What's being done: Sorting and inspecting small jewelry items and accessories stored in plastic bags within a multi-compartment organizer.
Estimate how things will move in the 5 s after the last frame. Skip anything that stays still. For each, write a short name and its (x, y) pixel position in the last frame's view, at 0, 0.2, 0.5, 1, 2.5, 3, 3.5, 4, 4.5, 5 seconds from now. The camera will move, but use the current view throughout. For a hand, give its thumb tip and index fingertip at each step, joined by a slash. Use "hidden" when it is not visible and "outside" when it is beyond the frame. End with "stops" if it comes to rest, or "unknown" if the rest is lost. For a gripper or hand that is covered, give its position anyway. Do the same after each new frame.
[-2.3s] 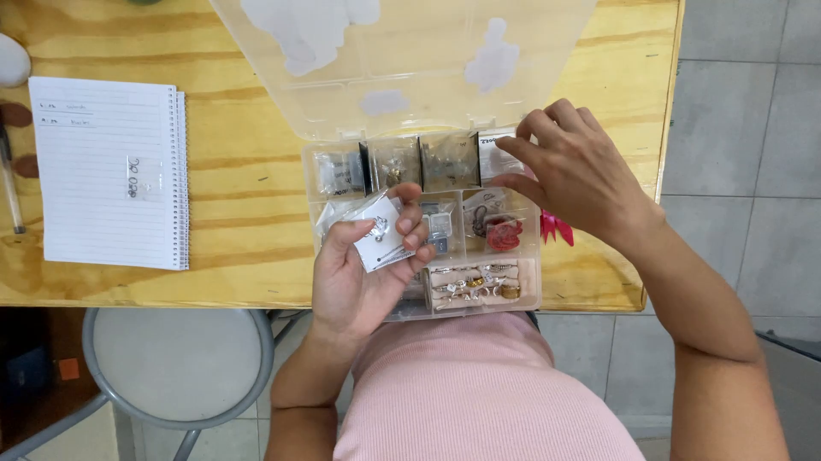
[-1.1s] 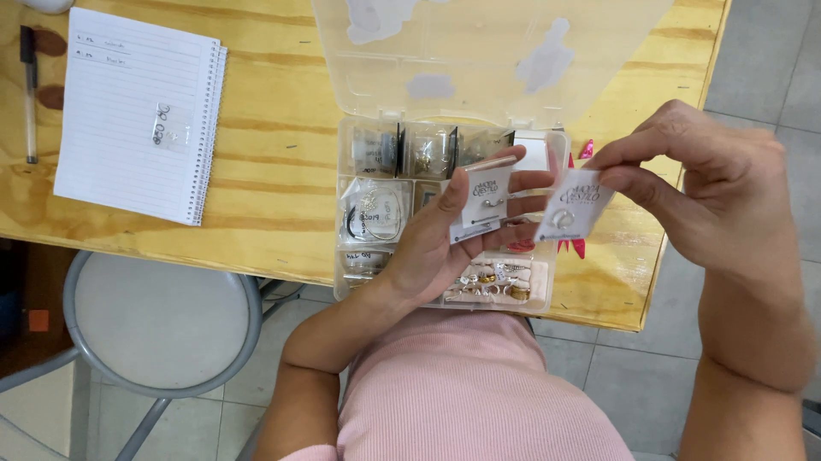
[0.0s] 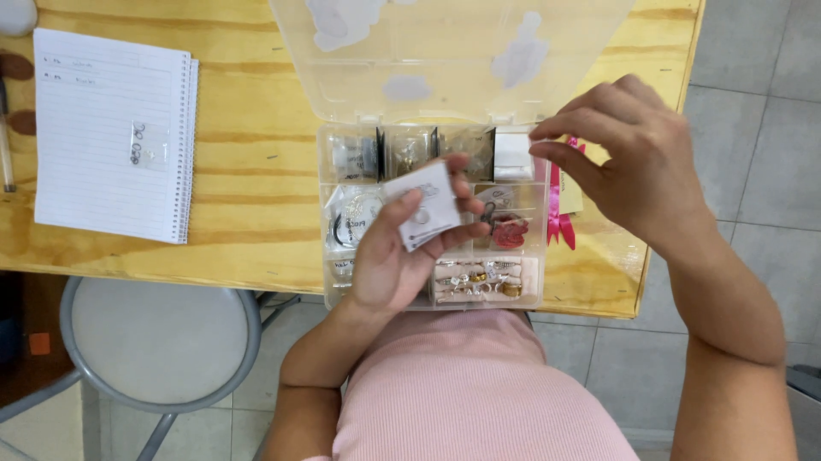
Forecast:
stack of white jewelry card packets: (425, 206) (404, 205) (421, 204) (434, 208) (471, 235) (360, 229) (378, 229) (403, 223) (414, 221) (467, 236)
white card packet with small hoop: (425, 204) (401, 202) (417, 200) (431, 204) hidden hidden hidden hidden hidden hidden
white card packet with blue writing: (512, 154) (512, 154) (508, 154) (516, 152) (482, 233) (361, 227) (378, 227) (401, 219) (413, 218) (464, 234)
small clear jewelry bag: hidden hidden hidden hidden hidden hidden hidden (509, 152) (563, 152) (507, 227)
left hand: (420, 195)/(465, 161) (391, 191)/(440, 156) (409, 184)/(452, 158) (425, 191)/(465, 165) (460, 216)/(507, 191) (305, 207)/(391, 193) (323, 201)/(413, 187) (357, 190)/(442, 191) (373, 188)/(455, 190) (446, 197)/(513, 213)
right hand: (529, 141)/(537, 137) (515, 170)/(519, 157) (510, 183)/(528, 161) (527, 158)/(532, 152) (497, 215)/(507, 195) (525, 163)/(519, 154) (533, 178)/(528, 158) (526, 162)/(526, 141) (575, 158)/(575, 151) (528, 229)/(528, 219)

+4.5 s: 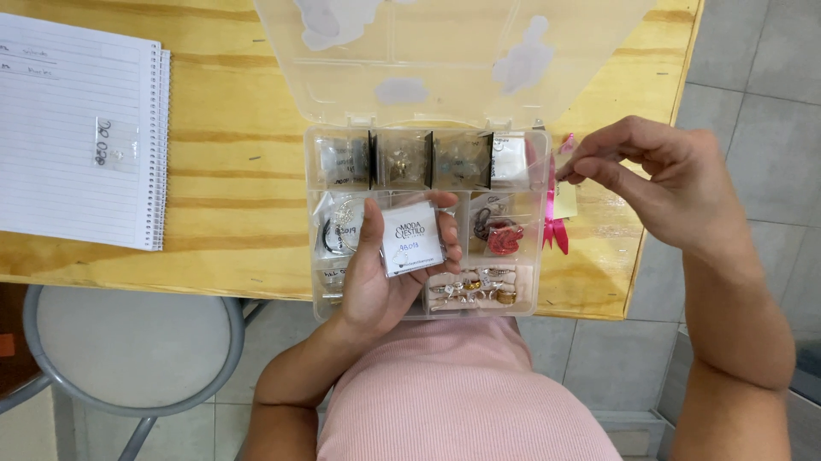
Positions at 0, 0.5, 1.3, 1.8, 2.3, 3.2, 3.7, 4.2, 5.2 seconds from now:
stack of white jewelry card packets: (412, 237) (466, 251) (436, 245) (442, 243) (422, 236) (439, 240) (458, 254) (418, 239) (448, 245)
white card packet with blue writing: (412, 237) (466, 251) (436, 245) (441, 246) hidden hidden hidden hidden hidden
small clear jewelry bag: (566, 164) (509, 243) (441, 247) hidden hidden hidden hidden hidden hidden
small labeled bag of silver pieces: hidden hidden (501, 159) (463, 219) (425, 242) (439, 243) hidden hidden hidden
white card packet with piercing: hidden hidden hidden (507, 161) (507, 161) (545, 195) (463, 244) (418, 234) (449, 238)
small clear jewelry bag: hidden hidden hidden hidden hidden (512, 160) (512, 160) (511, 163) (526, 239)
left hand: (368, 203)/(454, 203) (445, 211)/(513, 225) (436, 236)/(485, 213) (440, 221)/(474, 210) (417, 212)/(460, 200) (444, 220)/(482, 209) (462, 241)/(502, 239) (410, 222)/(459, 205) (443, 225)/(486, 217)
right hand: (578, 170)/(578, 163) (531, 246)/(530, 236) (514, 181)/(506, 158) (481, 241)/(478, 231) (512, 178)/(518, 143) (568, 188)/(560, 166) (511, 225)/(508, 191) (511, 189)/(510, 169) (552, 238)/(560, 232)

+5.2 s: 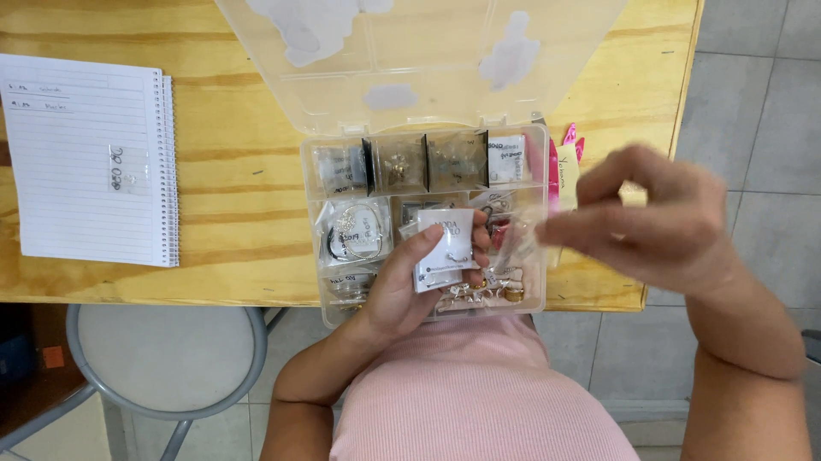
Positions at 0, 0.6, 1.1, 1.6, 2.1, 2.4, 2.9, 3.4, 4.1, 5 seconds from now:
stack of white jewelry card packets: (445, 248) (420, 262) (387, 234) (413, 231) (410, 230) (406, 229) (406, 233) (406, 232) (408, 235) (398, 211)
white card packet with piercing: (446, 241) (419, 258) hidden hidden hidden hidden hidden hidden hidden hidden
small clear jewelry bag: (516, 241) (419, 258) (389, 234) (413, 234) (411, 233) (409, 232) (411, 235) (410, 234) (412, 237) hidden
clear handwritten bag with small ring: hidden hidden (500, 149) (498, 146) (516, 147) (643, 152) (695, 147) (699, 158) (698, 130) (405, 205)
left hand: (438, 229)/(483, 218) (431, 258)/(458, 231) (396, 226)/(415, 197) (426, 228)/(449, 199) (422, 224)/(443, 196) (420, 224)/(444, 196) (419, 227)/(441, 200) (417, 224)/(442, 198) (424, 232)/(448, 206) (426, 224)/(449, 184)
right hand: (545, 238)/(551, 231) (551, 162)/(547, 157) (498, 175)/(508, 155) (494, 176)/(515, 153) (518, 175)/(517, 168) (684, 141)/(704, 139) (701, 157)/(730, 185) (706, 176)/(743, 200) (707, 161)/(726, 211) (519, 171)/(527, 159)

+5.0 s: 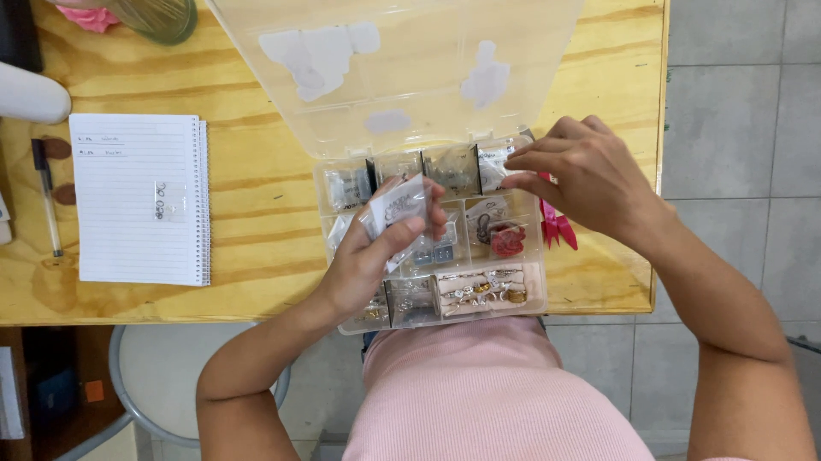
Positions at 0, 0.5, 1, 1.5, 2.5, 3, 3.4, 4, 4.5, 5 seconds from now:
stack of white jewelry card packets: (399, 218) (525, 168) (524, 157) (508, 165) (514, 157) (505, 171) stops
left hand: (419, 222)/(440, 190) (538, 186)/(557, 126) (515, 166)/(525, 120) (486, 161)/(487, 160) (516, 146)/(523, 151) (511, 169)/(510, 135) (317, 176)/(308, 184) (323, 227)/(318, 221) (329, 218)/(327, 214) (332, 215)/(327, 203)
right hand: (508, 180)/(516, 169) (527, 195)/(529, 145) (518, 182)/(532, 140) (524, 176)/(536, 151) (573, 150)/(590, 115) (552, 204)/(585, 173) (547, 199)/(565, 166) (406, 176)/(395, 168) (401, 171)/(386, 177) (407, 170)/(383, 175)

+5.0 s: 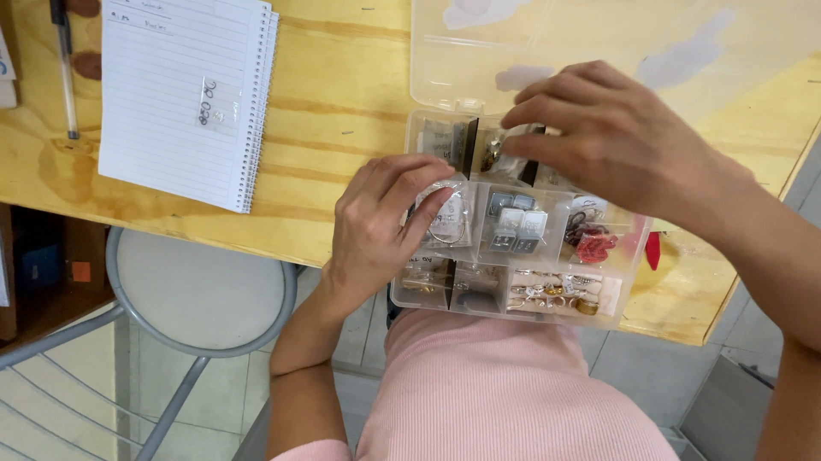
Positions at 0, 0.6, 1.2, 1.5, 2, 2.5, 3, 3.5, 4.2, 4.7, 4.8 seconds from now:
bunch of jewelry bags with Moda & Estilo card: (511, 151) (568, 207) (565, 198) (549, 187) (538, 157) (787, 175) outside outside outside (745, 126) (727, 142)
clear coded bag of silver jewelry: hidden (576, 230) (584, 221) (589, 212) (812, 165) outside outside outside outside outside outside
clear bag with coiled gold chain: hidden hidden hidden hidden (547, 180) (791, 214) outside outside outside outside (820, 178)
left hand: (448, 187)/(448, 172) (552, 251)/(616, 194) (551, 245)/(598, 188) (551, 233)/(595, 170) (614, 192)/(643, 134) outside outside outside outside outside outside
right hand: (535, 149)/(507, 148) (593, 202)/(573, 168) (618, 221)/(661, 173) (619, 215)/(634, 194) (765, 221)/(776, 203) outside outside outside outside outside outside

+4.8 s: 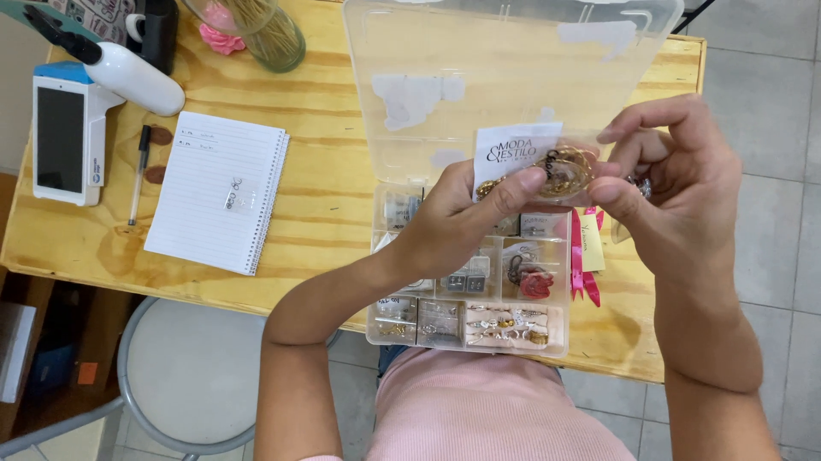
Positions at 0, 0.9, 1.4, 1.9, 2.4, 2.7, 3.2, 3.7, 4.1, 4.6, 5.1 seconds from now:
bunch of jewelry bags with Moda & Estilo card: (516, 159) (483, 152) (480, 158) (487, 169) (492, 157) (490, 159) (430, 176) (409, 201) (405, 201) (323, 217) (285, 272)
clear coded bag of silver jewelry: (631, 202) (613, 180) (613, 187) (617, 184) (607, 177) (597, 172) (574, 181) (502, 195) (488, 196) (382, 208) (338, 261)
clear bag with coiled gold chain: (564, 170) (566, 156) (568, 164) (563, 165) (528, 162) (517, 153) hidden hidden hidden hidden hidden
clear bag with coiled silver chain: hidden (526, 178) (515, 186) (547, 175) (524, 176) (511, 167) (443, 189) (417, 210) (420, 207) (340, 219) (304, 271)
left hand: (541, 173)/(580, 162) (506, 158)/(513, 114) (489, 158)/(500, 132) (468, 155)/(508, 141) (466, 158)/(528, 124) (485, 165)/(532, 135) (429, 180)/(474, 158) (395, 196)/(444, 183) (403, 196)/(441, 186) (361, 216)/(353, 194) (316, 261)/(303, 254)
right hand: (593, 181)/(620, 137) (576, 184)/(587, 146) (565, 165)/(572, 158) (557, 176)/(571, 152) (541, 166)/(561, 141) (522, 149)/(540, 135) (525, 185)/(537, 155) (490, 203)/(485, 183) (470, 205)/(470, 187) (432, 193)/(440, 189) (482, 221)/(451, 229)

